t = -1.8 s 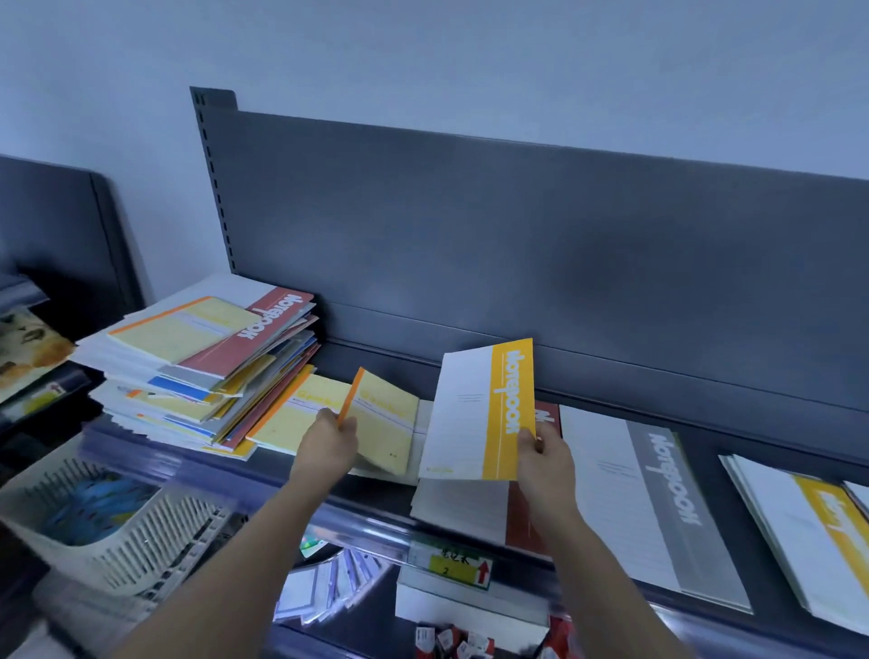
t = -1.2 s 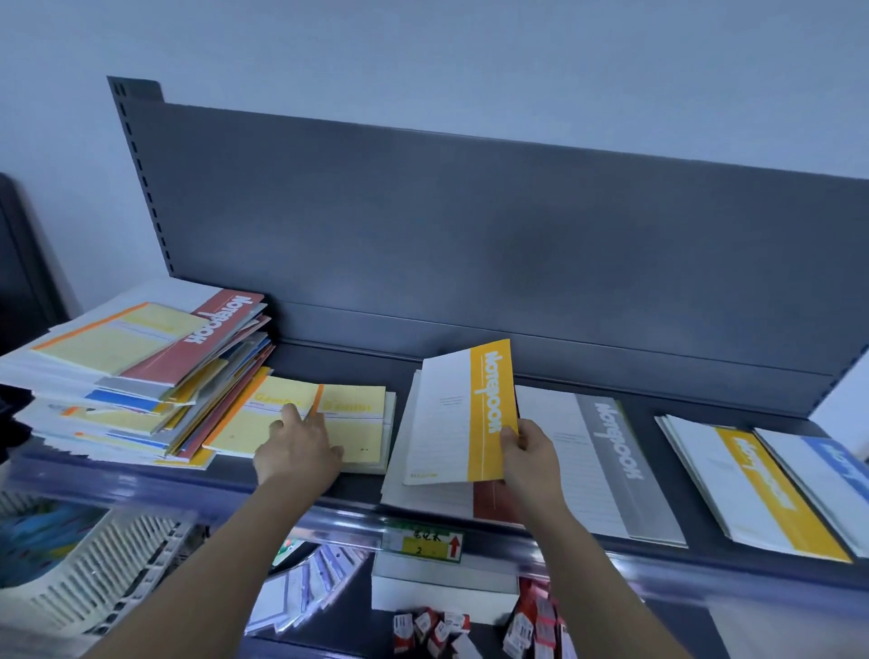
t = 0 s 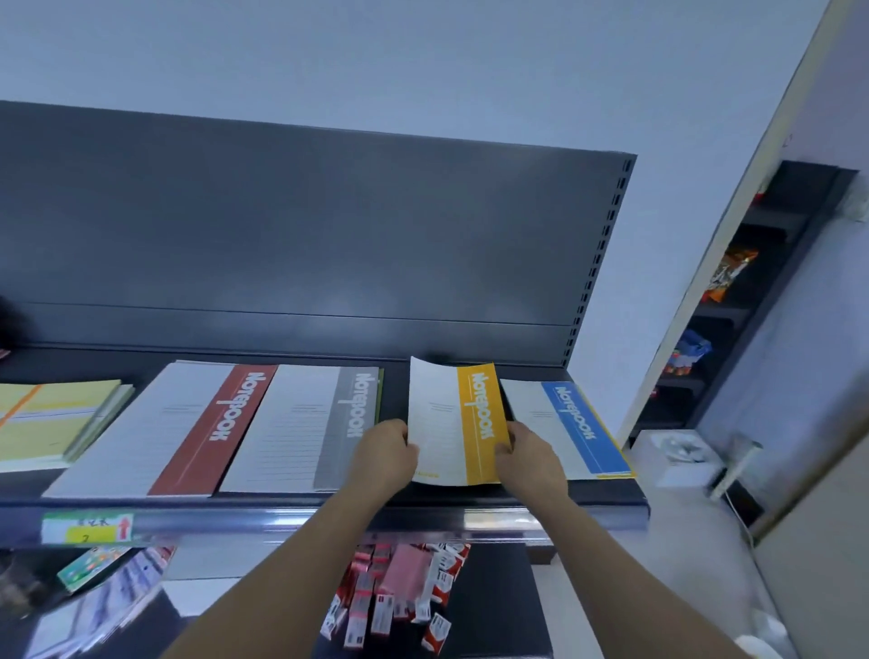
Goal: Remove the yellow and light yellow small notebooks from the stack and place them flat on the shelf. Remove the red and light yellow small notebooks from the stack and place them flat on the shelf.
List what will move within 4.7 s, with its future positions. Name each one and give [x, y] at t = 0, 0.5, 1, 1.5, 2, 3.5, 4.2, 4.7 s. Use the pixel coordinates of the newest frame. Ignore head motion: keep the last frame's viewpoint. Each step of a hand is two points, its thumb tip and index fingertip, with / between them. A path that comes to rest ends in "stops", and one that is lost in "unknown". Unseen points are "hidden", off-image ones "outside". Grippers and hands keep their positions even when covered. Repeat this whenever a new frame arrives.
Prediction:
white notebook with red stripe: outside outside outside outside outside outside outside [28, 315]
left hand: [407, 443]/[408, 453] [421, 443]/[416, 446] [369, 436]/[367, 423] [105, 474]/[108, 450] outside outside outside outside
right hand: [502, 440]/[502, 433] [508, 451]/[511, 451] [452, 433]/[453, 414] [263, 438]/[265, 412] outside outside outside [52, 341]/[44, 340]

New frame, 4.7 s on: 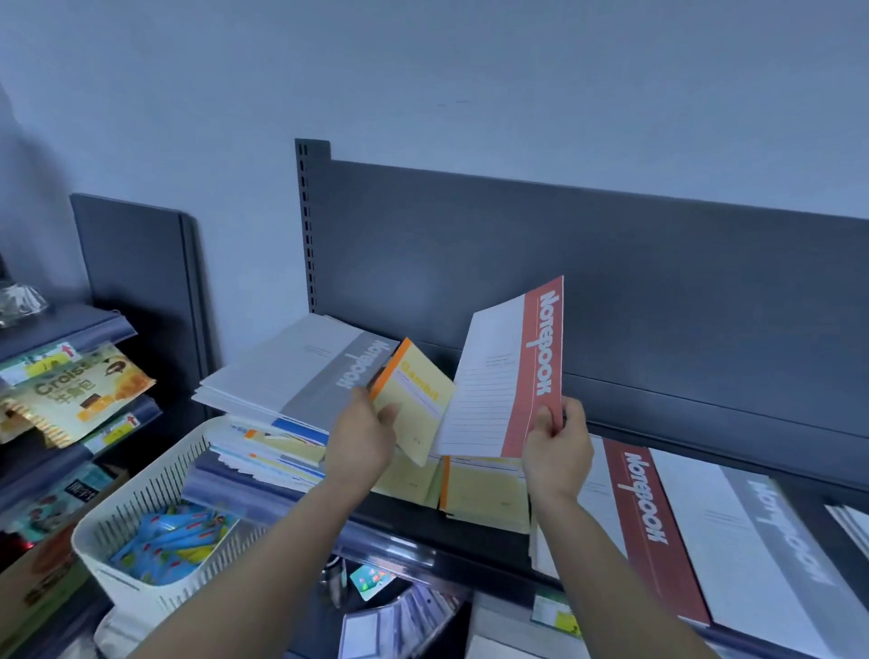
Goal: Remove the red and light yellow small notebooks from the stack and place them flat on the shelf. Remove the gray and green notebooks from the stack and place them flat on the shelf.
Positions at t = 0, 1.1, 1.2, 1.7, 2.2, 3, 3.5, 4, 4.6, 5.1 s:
small light yellow notebook with orange spine: [410, 399] [479, 475] stops
white notebook with red stripe: [502, 374] [545, 423] [555, 428] [646, 482] [778, 547] [787, 581] stops
large white notebook with gray stripe: [299, 370] [299, 370] [299, 370] [299, 370] [299, 370] [299, 370] [299, 370] [299, 370] [299, 370] [330, 367]
left hand: [388, 400]/[373, 403] [460, 443]/[449, 438] [489, 446]/[475, 441] [582, 481]/[575, 474] [722, 554]/[702, 535] [694, 557]/[674, 520] [535, 528]/[520, 494] [317, 463]/[317, 437] [252, 382]/[228, 376] [248, 354]/[243, 362]
right hand: [553, 411]/[543, 409] [600, 456]/[591, 453] [612, 463]/[603, 461] [726, 510]/[703, 507] outside/[856, 560] [826, 588]/[827, 557] [651, 540]/[641, 502] [436, 459]/[441, 429] [321, 391]/[364, 380] [346, 376]/[372, 377]

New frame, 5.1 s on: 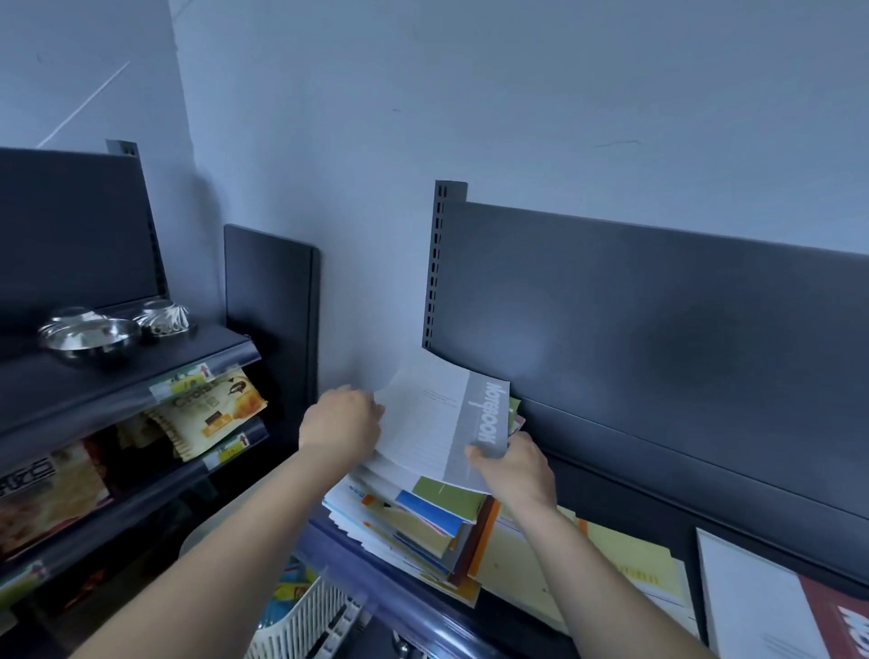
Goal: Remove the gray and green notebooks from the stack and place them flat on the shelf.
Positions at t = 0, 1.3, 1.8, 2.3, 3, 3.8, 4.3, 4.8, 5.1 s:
large white notebook with gray stripe: [441, 419] [717, 527] outside outside outside outside stops
white notebook with green stripe: [421, 482] [546, 462] [822, 608] outside outside outside stops
left hand: [372, 405]/[364, 411] [489, 472]/[486, 476] [760, 623]/[749, 636] outside outside outside outside outside/[426, 611] [333, 564]/[326, 533]
right hand: [471, 443]/[497, 446] [865, 658]/[862, 628] outside outside outside outside outside outside/[633, 623] [499, 582]/[496, 532]

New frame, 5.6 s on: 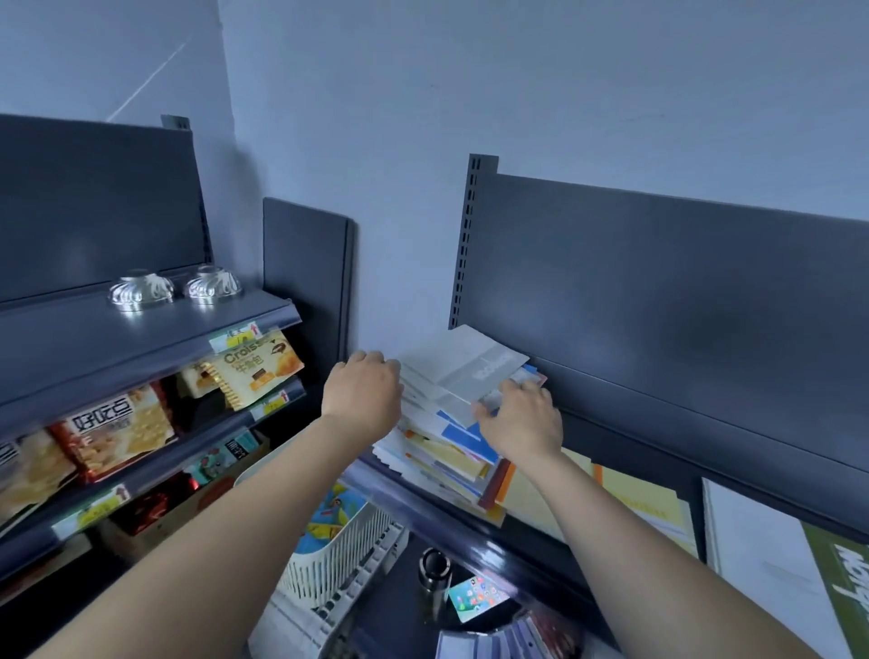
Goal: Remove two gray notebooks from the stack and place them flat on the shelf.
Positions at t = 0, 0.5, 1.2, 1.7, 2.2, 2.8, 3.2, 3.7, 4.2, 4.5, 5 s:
small gray notebook: [464, 361] [457, 350] [449, 318] [547, 354] [768, 484] outside outside outside outside outside outside
small gray notebook: [459, 402] [476, 392] [518, 376] [649, 411] outside outside outside outside outside outside outside
left hand: [398, 376]/[391, 370] [418, 348]/[404, 347] [402, 317]/[400, 316] [483, 356]/[485, 352] [694, 496]/[698, 484] outside outside outside outside outside outside
right hand: [477, 397]/[501, 390] [466, 389]/[501, 367] [553, 400]/[544, 414] [699, 468]/[679, 480] outside unknown

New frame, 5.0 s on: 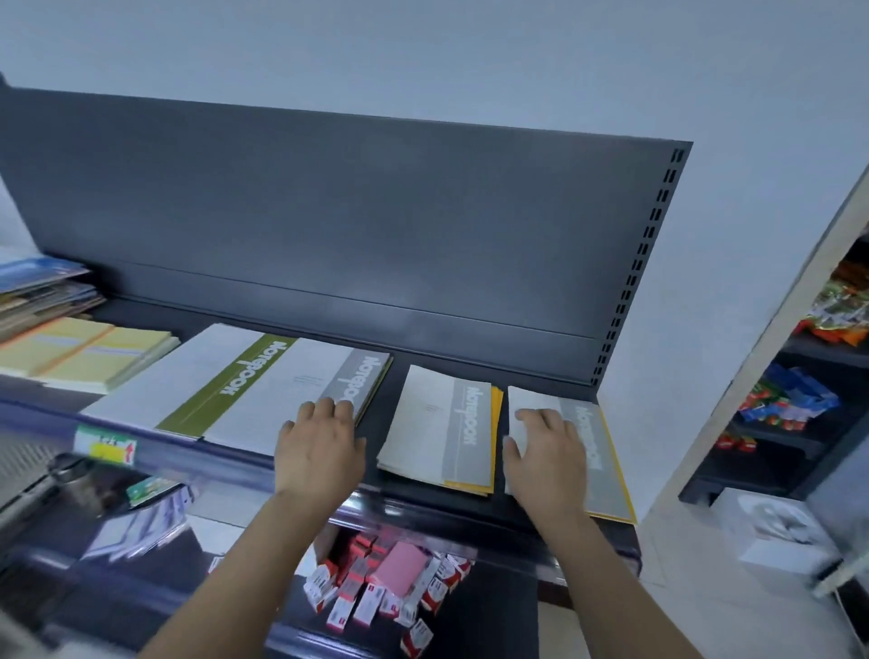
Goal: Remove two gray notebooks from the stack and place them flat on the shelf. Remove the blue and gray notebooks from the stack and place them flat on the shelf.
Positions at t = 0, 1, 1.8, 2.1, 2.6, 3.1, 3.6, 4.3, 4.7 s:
small white notebook with blue stripe: [27, 269] [27, 269] [27, 269] [27, 269] [27, 269] [58, 285] [38, 277] [123, 286] [200, 318]
large white notebook with blue stripe: outside outside outside outside outside outside outside [28, 278] [128, 316]
left hand: [362, 427]/[346, 402] outside outside outside outside outside outside outside [39, 314]/[42, 312]
right hand: [510, 442]/[518, 419] [65, 441]/[57, 399] outside outside outside/[31, 265] [20, 288]/[48, 290] [30, 279]/[26, 283] [110, 307]/[115, 309] [205, 344]/[200, 346]

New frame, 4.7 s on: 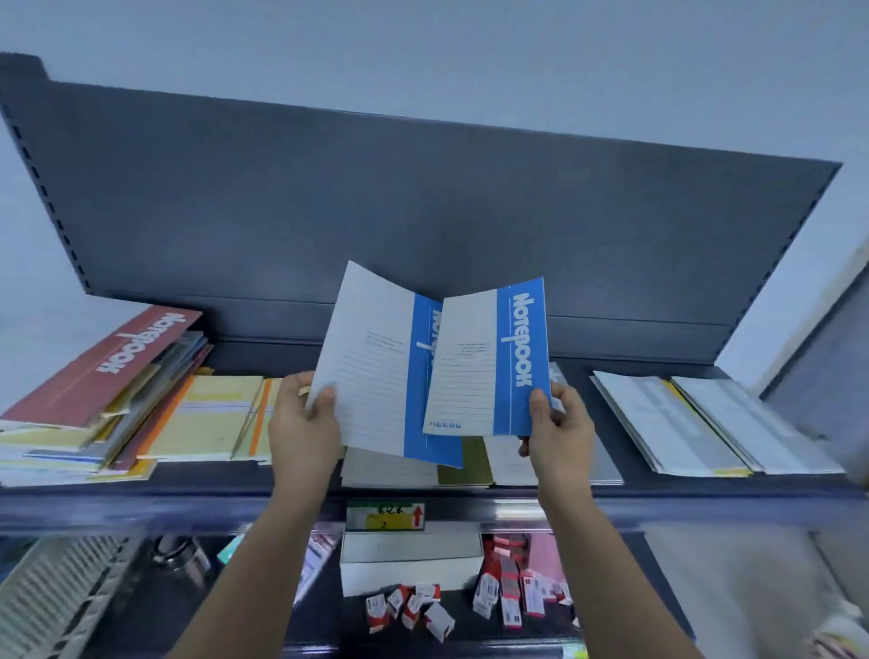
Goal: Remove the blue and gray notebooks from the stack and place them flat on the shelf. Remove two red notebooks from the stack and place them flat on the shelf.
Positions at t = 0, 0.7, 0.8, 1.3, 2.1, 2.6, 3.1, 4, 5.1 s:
small white notebook with blue stripe: [487, 360] [590, 376] [597, 375] [652, 385] [697, 408] [698, 424] [703, 418] hidden hidden
large white notebook with blue stripe: [384, 367] [511, 392] [517, 396] [538, 419] [549, 422] [549, 422] [549, 422] [549, 422] hidden
left hand: [323, 382]/[321, 379] [465, 397]/[468, 394] [475, 402]/[478, 400] [514, 435]/[485, 429] [664, 439]/[633, 438] [663, 455]/[648, 444] [625, 464]/[610, 462] [240, 585]/[222, 553] outside
right hand: [541, 388]/[536, 390] [631, 397]/[628, 401] [639, 396]/[635, 399] [694, 399]/[685, 401] [730, 417]/[723, 421] [731, 433]/[719, 431] [687, 430]/[672, 411] [367, 481]/[356, 454] [53, 370]/[104, 342]

